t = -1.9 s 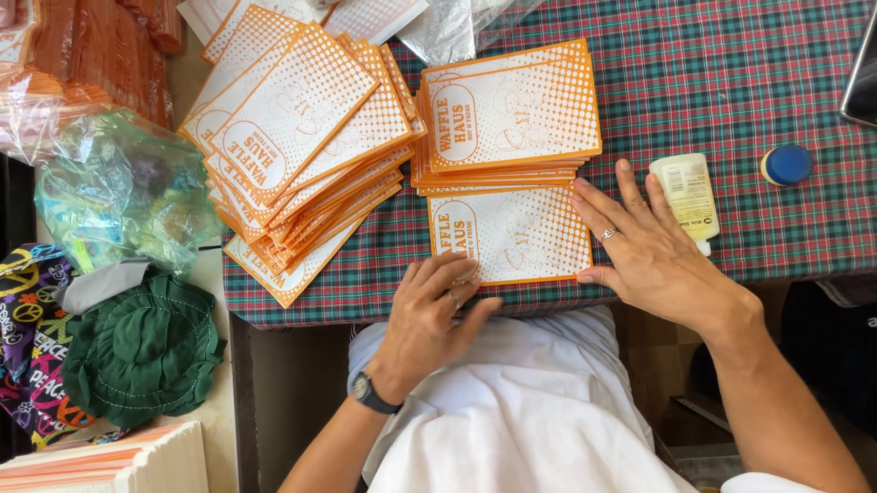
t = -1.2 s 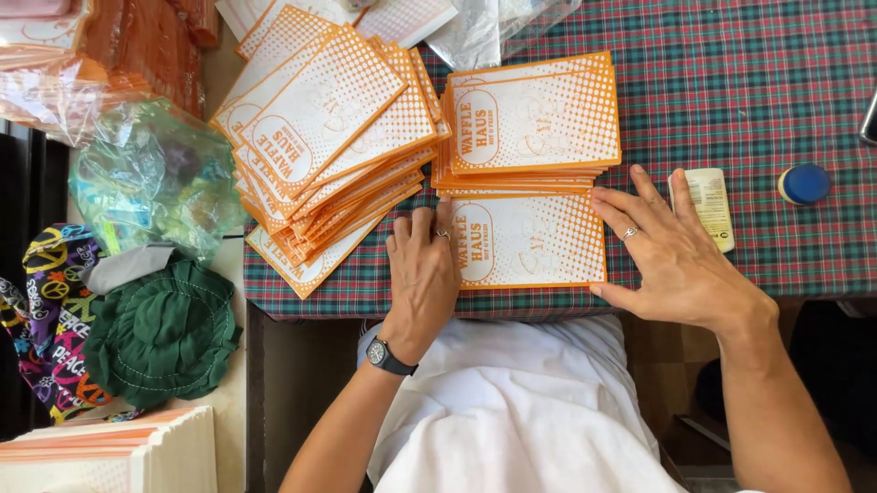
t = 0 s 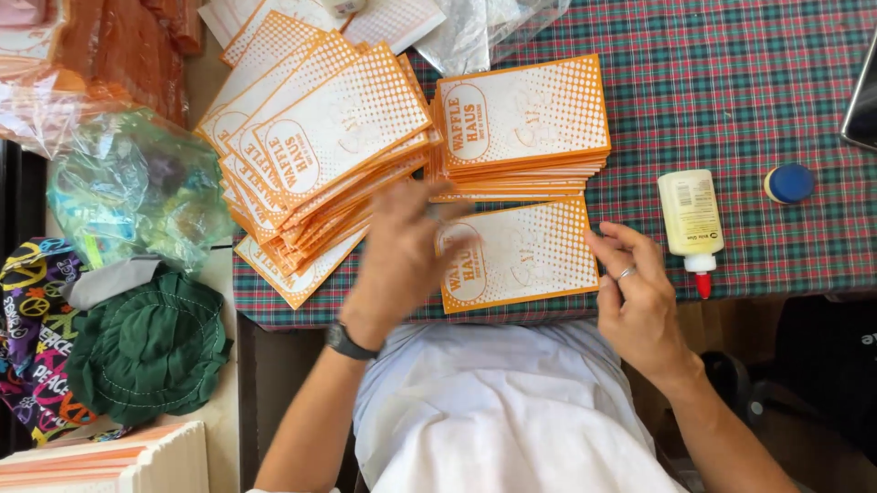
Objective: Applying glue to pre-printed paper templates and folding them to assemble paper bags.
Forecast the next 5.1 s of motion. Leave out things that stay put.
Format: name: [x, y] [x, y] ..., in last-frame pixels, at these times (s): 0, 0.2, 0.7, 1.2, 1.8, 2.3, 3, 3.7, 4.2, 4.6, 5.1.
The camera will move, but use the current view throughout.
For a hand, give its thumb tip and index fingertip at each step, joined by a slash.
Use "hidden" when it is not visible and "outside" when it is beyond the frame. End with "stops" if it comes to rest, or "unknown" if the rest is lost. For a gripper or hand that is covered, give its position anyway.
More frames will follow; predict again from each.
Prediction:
glue bottle with red nozzle: [691, 220] [691, 220] [691, 220] [691, 220] [691, 220] [699, 213] [663, 235] [662, 256] [691, 277] [645, 282] [507, 289]
orange and white Waffle Haus paper bag: [518, 255] [522, 252] [528, 244] [518, 241] [507, 243] [509, 241] [508, 238] [507, 231] [504, 221] [503, 209] [507, 200]
left hand: [473, 236]/[461, 201] [503, 268]/[496, 236] [566, 349]/[543, 336] [538, 256]/[552, 237] [571, 296]/[580, 215] [572, 296]/[583, 214] [565, 300]/[561, 201] [561, 326]/[560, 198] [561, 286]/[557, 213] [517, 282]/[555, 219] [529, 217]/[545, 210]
right hand: [605, 280]/[584, 239] [638, 266]/[613, 229] [597, 254]/[560, 253] [585, 284]/[582, 267] [596, 271]/[589, 264] [684, 228]/[710, 206] [642, 250]/[678, 228] [642, 272]/[675, 258] [671, 293]/[707, 271] [627, 295]/[659, 275] [492, 301]/[509, 277]

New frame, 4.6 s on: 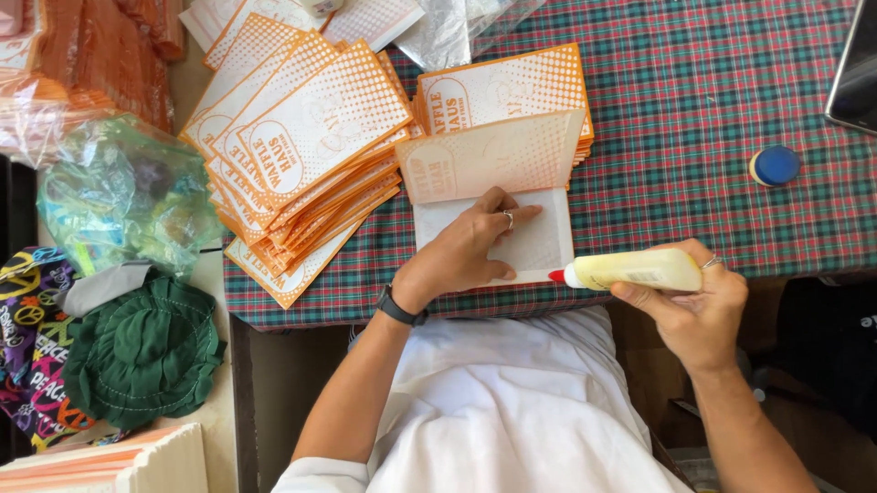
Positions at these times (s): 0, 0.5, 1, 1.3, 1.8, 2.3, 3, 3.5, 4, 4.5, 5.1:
glue bottle with red nozzle: [632, 270] [495, 283] [672, 190] [653, 199] [659, 195] stops
orange and white Waffle Haus paper bag: [491, 203] [492, 194] [488, 195] [484, 194] [506, 231] [503, 238] stops
left hand: [507, 275]/[541, 211] [513, 209]/[531, 202] [544, 256]/[533, 233] [528, 213]/[516, 180] [542, 248]/[526, 209] [465, 287]/[471, 281] [454, 286]/[463, 275] [454, 283]/[460, 275] [461, 301]/[461, 284] [500, 262]/[477, 270] [440, 232]/[421, 203]
right hand: [615, 284]/[646, 262] [480, 295]/[496, 270] [692, 181]/[711, 173] [663, 188]/[686, 157] [702, 181]/[715, 160] [572, 276]/[562, 281] [565, 278]/[559, 281] [561, 279]/[555, 283] [570, 277]/[572, 258] [578, 278]/[561, 205] [569, 279]/[560, 201]

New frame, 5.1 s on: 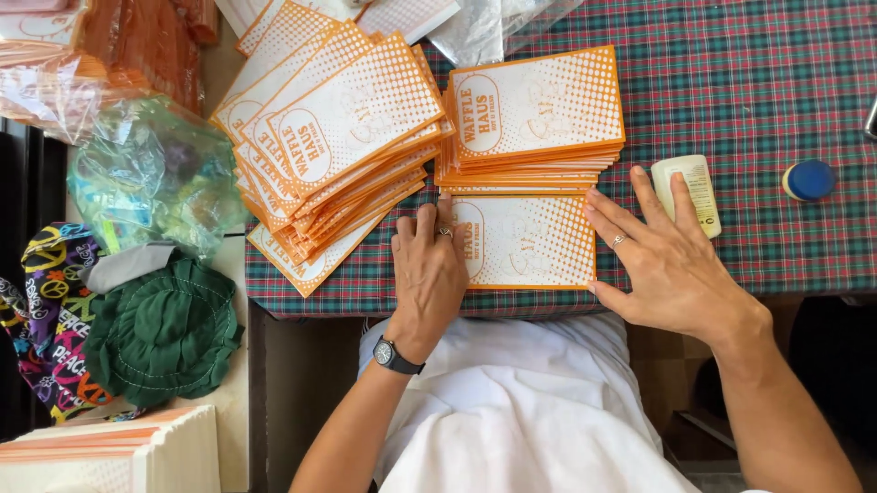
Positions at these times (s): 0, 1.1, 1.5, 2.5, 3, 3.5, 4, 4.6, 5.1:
orange and white Waffle Haus paper bag: [521, 242] [374, 102] stops
orange and white Waffle Haus paper bag: hidden [525, 249] [535, 243] [544, 234] stops
left hand: [461, 230]/[443, 199] [440, 174]/[400, 112] [519, 252]/[516, 237] [475, 251]/[496, 243] [485, 260]/[503, 233] [496, 293]/[490, 245] [494, 301]/[503, 236] [494, 303]/[496, 242] [483, 293]/[504, 236]
right hand: [590, 283]/[586, 204] [581, 284]/[577, 245] [657, 251]/[627, 232] [567, 279]/[549, 263] [495, 321]/[485, 287] [499, 321]/[486, 292] [536, 314]/[530, 284] [526, 332]/[518, 279] [535, 332]/[496, 291]

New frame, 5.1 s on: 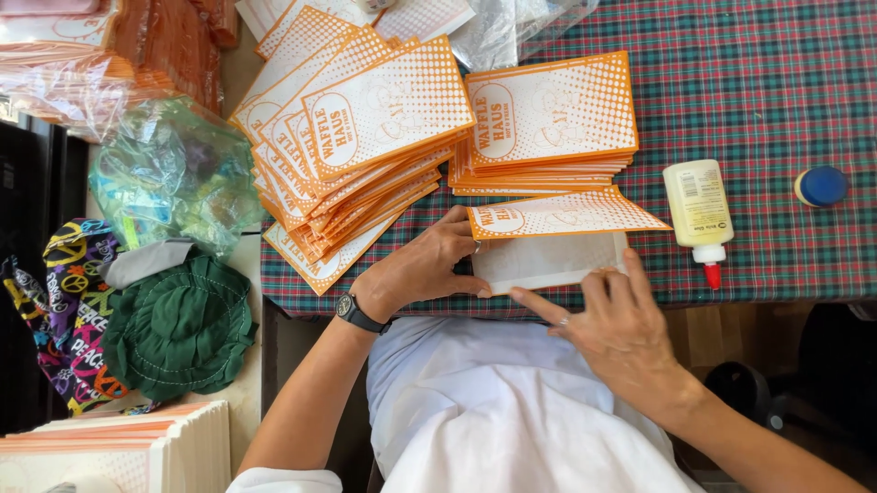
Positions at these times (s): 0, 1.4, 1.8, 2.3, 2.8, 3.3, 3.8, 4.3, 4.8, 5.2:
glue bottle with red nozzle: [697, 211] [697, 211] [697, 211] [697, 211] [697, 211] [697, 211] [722, 193] [666, 203] [677, 236] [710, 257]
orange and white Waffle Haus paper bag: [556, 238] [559, 238] [558, 238] [559, 236] [562, 232] [522, 236] [522, 224] stops
left hand: [496, 292]/[518, 237] [498, 292]/[514, 245] [498, 298]/[513, 250] [531, 317]/[525, 237] [531, 297]/[512, 228] [560, 241]/[563, 204] [568, 256]/[561, 196] [577, 284]/[562, 199] [577, 305]/[562, 194] [573, 273]/[559, 195]
right hand: [547, 333]/[510, 290] [518, 339]/[489, 300] [601, 320]/[601, 278] [573, 327]/[569, 283] [630, 306]/[647, 261] [626, 261]/[626, 244] [710, 210]/[735, 174] [651, 211]/[687, 197] [663, 249]/[690, 238] [702, 273]/[736, 250]

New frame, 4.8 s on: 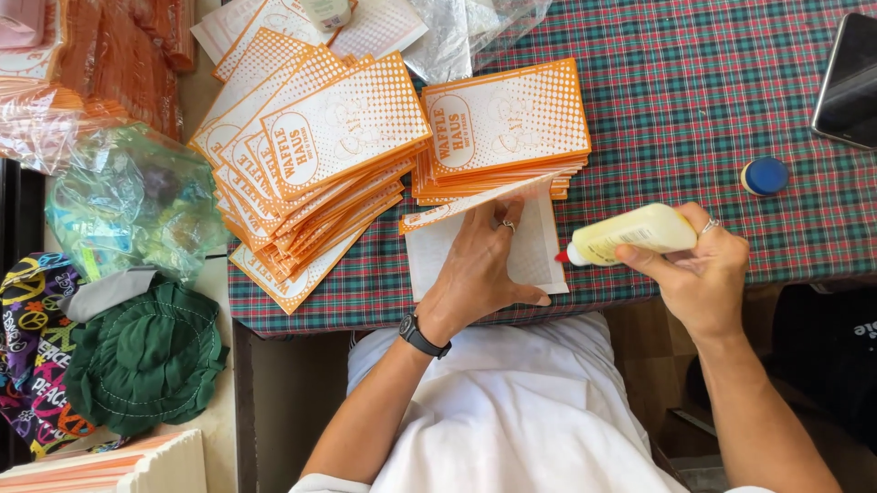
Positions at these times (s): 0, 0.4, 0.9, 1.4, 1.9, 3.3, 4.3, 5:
glue bottle with red nozzle: [632, 236] [663, 254] [581, 279] [488, 276] [669, 203] [655, 202] stops
orange and white Waffle Haus paper bag: [485, 242] [485, 237] [481, 217] [478, 204] [480, 231] [485, 243] stops
left hand: [544, 309]/[521, 202] [539, 277]/[519, 202] [519, 240]/[515, 212] [493, 187]/[509, 235] [547, 271]/[524, 249] [443, 293]/[448, 277] [443, 302]/[448, 289] [533, 248]/[532, 218]
right hand: [620, 249]/[644, 237] [657, 270]/[687, 246] [573, 290]/[600, 270] [489, 298]/[508, 266] [681, 181]/[693, 160] [551, 279]/[541, 276] [542, 272]/[541, 255] [548, 284]/[539, 206]

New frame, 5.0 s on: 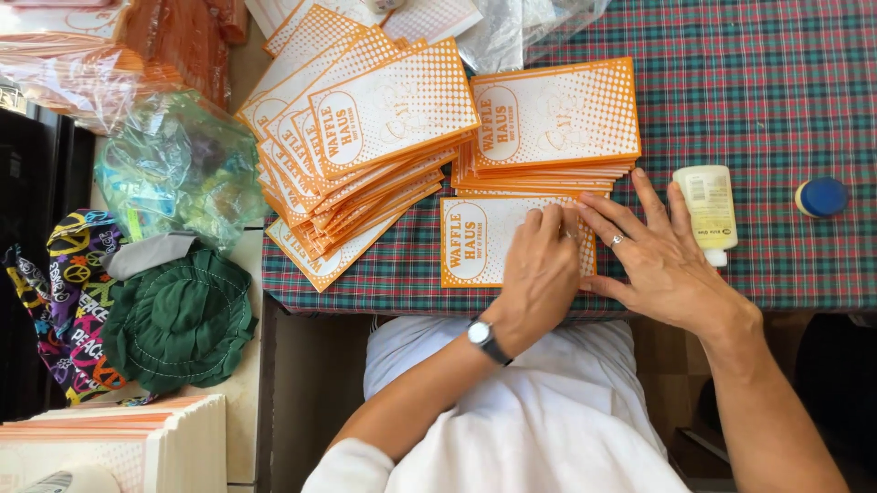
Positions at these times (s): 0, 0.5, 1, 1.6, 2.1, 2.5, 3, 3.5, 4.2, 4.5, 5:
orange and white Waffle Haus paper bag: [515, 242] [520, 240] [534, 272] [380, 113] stops
orange and white Waffle Haus paper bag: [555, 114] [555, 114] [551, 115] [535, 246] [544, 243] [548, 227] [568, 216] stops
left hand: [569, 247]/[571, 216] [423, 228]/[437, 197] [511, 304]/[545, 266] [455, 179]/[421, 130] [514, 232]/[510, 225] [603, 354]/[586, 304] [498, 241]/[510, 243] [494, 237]/[489, 242] [504, 248]/[491, 244] [507, 254]/[497, 242] [507, 265]/[510, 228]
right hand: [581, 284]/[580, 205] [581, 284]/[579, 203] [594, 174]/[586, 125] [592, 291]/[567, 256] [661, 262]/[622, 257] [611, 244]/[566, 242] [562, 286]/[540, 269] [529, 291]/[502, 264] stops

